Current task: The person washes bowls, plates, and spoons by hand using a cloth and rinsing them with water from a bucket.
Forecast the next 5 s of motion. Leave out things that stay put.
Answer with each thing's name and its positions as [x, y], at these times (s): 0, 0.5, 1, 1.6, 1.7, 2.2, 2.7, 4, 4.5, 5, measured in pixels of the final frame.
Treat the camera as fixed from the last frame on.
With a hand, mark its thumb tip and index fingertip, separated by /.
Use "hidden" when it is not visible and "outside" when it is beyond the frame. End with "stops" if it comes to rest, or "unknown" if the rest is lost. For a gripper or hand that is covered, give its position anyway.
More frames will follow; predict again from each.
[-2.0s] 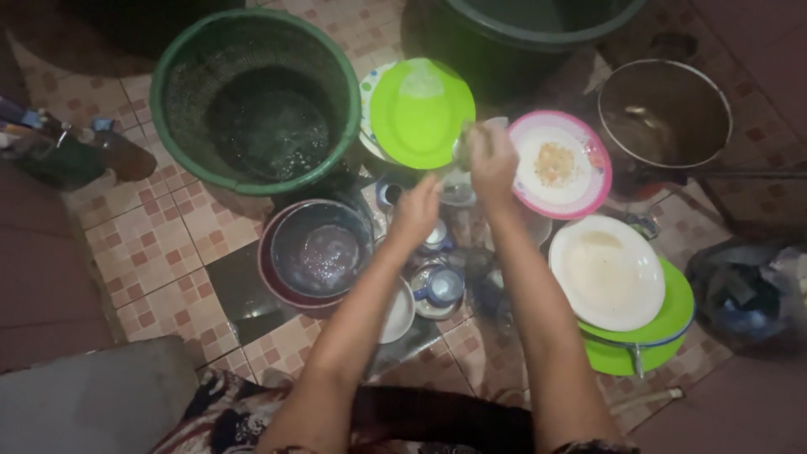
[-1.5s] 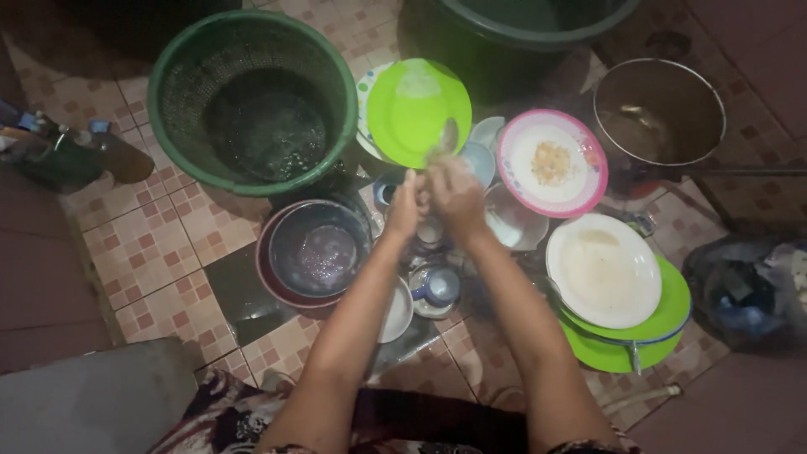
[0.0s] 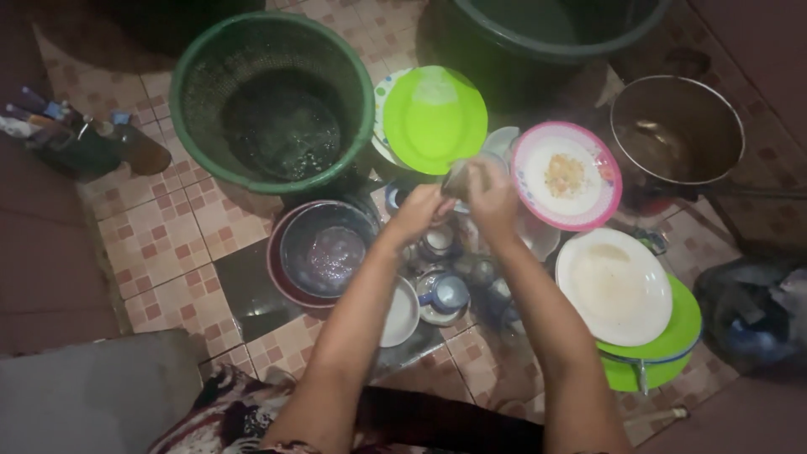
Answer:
metal spoon: [446, 184] [437, 156] [410, 157] [409, 165] [409, 166] [412, 171] [409, 158] [458, 186] [459, 207] [459, 207]
green soapy scrubbing cloth: [459, 180] [509, 143] [440, 225] [428, 176] [427, 177] [440, 196] [427, 189] hidden hidden [507, 224]
left hand: [444, 188]/[440, 211] [435, 171]/[438, 185] [412, 157]/[425, 154] [419, 178]/[427, 171] [420, 178]/[430, 171] [415, 172]/[428, 168] [410, 162]/[423, 159] [431, 180]/[427, 168] [323, 205]/[311, 187] [311, 209]/[312, 206]
right hand: [472, 165]/[473, 156] [510, 134]/[513, 133] [442, 225]/[438, 210] [426, 189]/[425, 168] [425, 192]/[423, 172] [444, 215]/[446, 208] [426, 204]/[420, 183] [492, 238]/[502, 233] [502, 238]/[509, 231] [511, 227]/[516, 217]

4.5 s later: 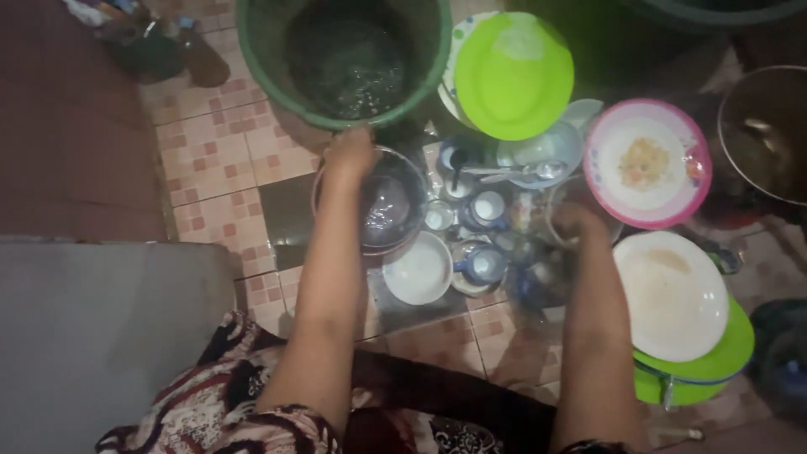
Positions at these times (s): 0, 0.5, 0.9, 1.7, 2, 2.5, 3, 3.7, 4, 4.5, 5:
green soapy scrubbing cloth: hidden [566, 207] [589, 189] [560, 179] [564, 181] [606, 179] [598, 225] hidden hidden hidden [549, 125]
translucent blue bowl: [382, 199] [379, 201] [388, 156] [463, 86] [480, 115] [498, 229] [487, 235] [483, 243] stops
dark red bowl: [371, 211] [371, 211] [371, 211] [371, 211] [371, 211] [371, 211] [371, 211] [398, 196] [455, 124] [562, 70] [593, 149]
left hand: [376, 151]/[367, 129] [363, 153]/[365, 150] [368, 134]/[371, 110] [434, 114]/[428, 121] [433, 116]/[429, 103] [474, 191]/[476, 183] [475, 197]/[468, 178] [378, 139]/[381, 136] [408, 108]/[423, 86] [440, 106]/[462, 63] [510, 165]/[498, 142]
right hand: [552, 221]/[562, 216] [569, 211]/[577, 202] [577, 181]/[594, 179] [549, 181]/[563, 171] [558, 186]/[572, 175] [598, 180]/[613, 173] [595, 231]/[603, 224] [569, 219]/[576, 206] [562, 209]/[570, 199] [572, 207]/[578, 205] [540, 137]/[559, 117]

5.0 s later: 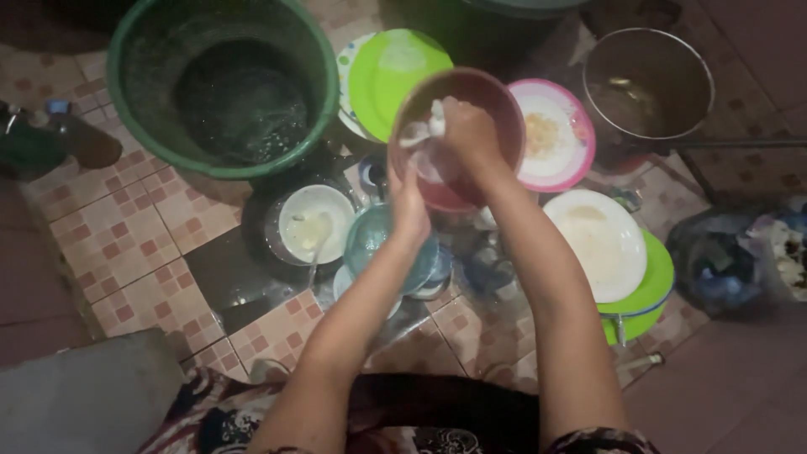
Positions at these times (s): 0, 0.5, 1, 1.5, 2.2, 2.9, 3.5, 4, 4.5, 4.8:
green soapy scrubbing cloth: [435, 120] [454, 148] [447, 172] [442, 165] [426, 142] [408, 147] [423, 127] [448, 167] [403, 166] [492, 123]
dark red bowl: [456, 139] [422, 141] [418, 145] [410, 152] [405, 106] [418, 94] [441, 131] [432, 134] [428, 124] [424, 108]
left hand: [412, 165]/[397, 146] [379, 143]/[369, 123] [375, 132]/[374, 118] [364, 120]/[372, 114] [363, 119]/[348, 105] [386, 139]/[371, 133] [391, 132]/[385, 117] [382, 127]/[384, 121] [370, 105]/[386, 105] [348, 94]/[361, 89]
right hand: [430, 133]/[442, 110] [446, 172]/[439, 151] [431, 191]/[427, 164] [448, 204]/[434, 186] [421, 168]/[420, 164] [401, 175]/[400, 164] [419, 154]/[413, 129] [437, 159]/[432, 144] [401, 192]/[407, 163] [475, 107]/[464, 111]

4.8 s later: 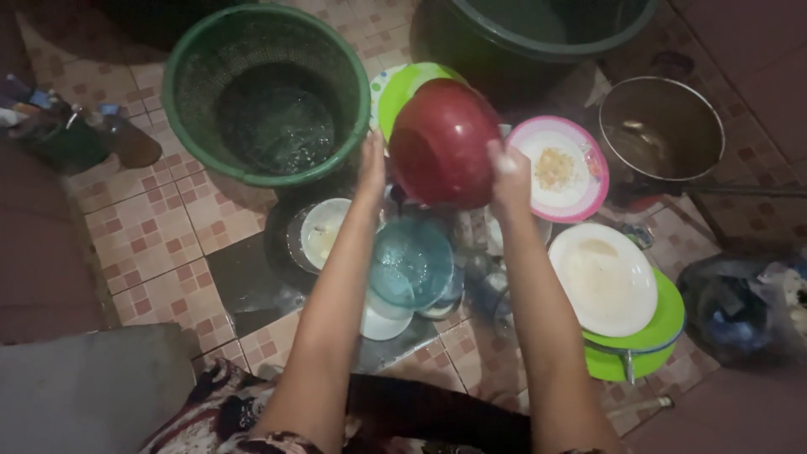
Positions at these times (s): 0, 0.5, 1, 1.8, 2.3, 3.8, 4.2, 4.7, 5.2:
green soapy scrubbing cloth: [504, 163] [458, 148] [450, 133] [402, 171] [394, 187] [472, 138] [542, 188] hidden hidden
dark red bowl: [445, 144] [438, 161] [428, 172] [405, 147] [403, 132] [404, 141] [428, 103] [440, 107] [439, 90]
left hand: [372, 128]/[382, 125] [404, 152]/[407, 158] [404, 176]/[408, 171] [354, 152]/[362, 141] [350, 163]/[370, 149] [349, 141]/[359, 133] [450, 150]/[444, 133] [429, 159]/[434, 138] [348, 188]/[348, 182]
right hand: [489, 147]/[478, 150] [452, 146]/[446, 138] [453, 125]/[443, 114] [387, 189]/[377, 157] [390, 202]/[377, 185] [487, 132]/[482, 120] [559, 176]/[549, 171] [500, 233]/[505, 232] [502, 231]/[506, 231]

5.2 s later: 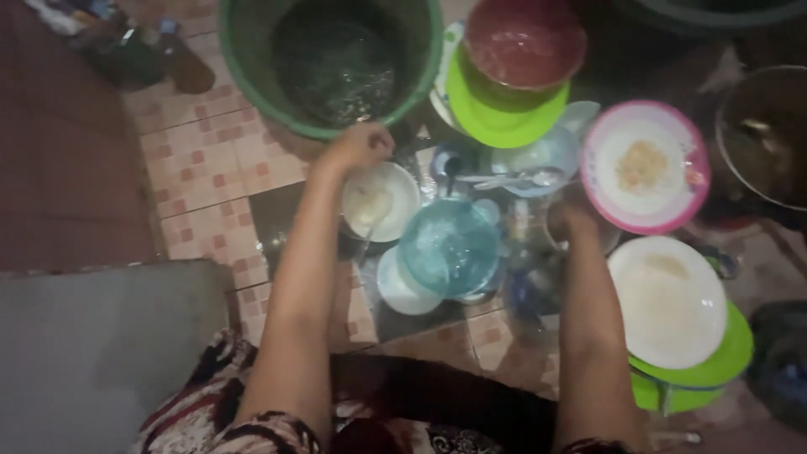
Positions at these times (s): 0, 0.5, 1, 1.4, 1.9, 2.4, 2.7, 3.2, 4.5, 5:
green soapy scrubbing cloth: hidden hidden hidden [554, 198] [469, 164] [460, 173] [551, 191] [708, 316] [518, 175] [495, 201]
clear glass dish: [376, 202] [365, 207] [363, 196] [392, 165] [446, 168] [449, 188] [513, 181] [565, 262] [492, 167] [489, 159]
left hand: [387, 148]/[388, 140] [346, 176]/[338, 170] [349, 193]/[348, 195] [374, 146]/[390, 145] [424, 138]/[439, 125] [440, 156]/[451, 145] [466, 154]/[480, 143] [544, 227]/[561, 217] [455, 161]/[466, 156] [437, 145]/[457, 136]
right hand: [545, 218]/[550, 218] [549, 215]/[551, 214] [555, 209]/[554, 211] [552, 205]/[558, 196] [464, 173]/[475, 153] [457, 171]/[461, 163] [567, 163]/[561, 155] [751, 312]/[742, 305] [502, 166]/[507, 143] [486, 209]/[481, 189]

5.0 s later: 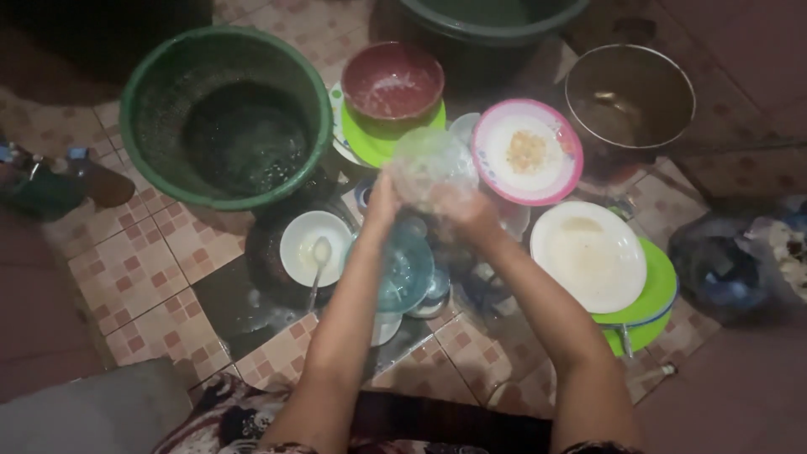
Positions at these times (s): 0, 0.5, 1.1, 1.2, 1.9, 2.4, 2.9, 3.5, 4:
green soapy scrubbing cloth: [445, 202] [491, 178] [460, 185] [437, 177] [425, 206] [447, 178] hidden hidden hidden
clear glass dish: [432, 170] [451, 187] [425, 172] [444, 175] [443, 171] [429, 170] [423, 162] [552, 209] [587, 263]
left hand: [386, 169]/[402, 159] [423, 174]/[430, 182] [388, 170]/[399, 166] [412, 174]/[413, 170] [411, 161]/[419, 144] [391, 167]/[403, 157] [383, 159]/[396, 151] [425, 179]/[428, 178] [479, 220]/[479, 217]
right hand: [440, 211]/[430, 195] [485, 166]/[488, 173] [445, 182]/[447, 156] [437, 172]/[442, 150] [429, 218]/[426, 189] [439, 187]/[435, 155] [454, 175]/[456, 171] [576, 207]/[574, 212] [591, 267]/[603, 279]

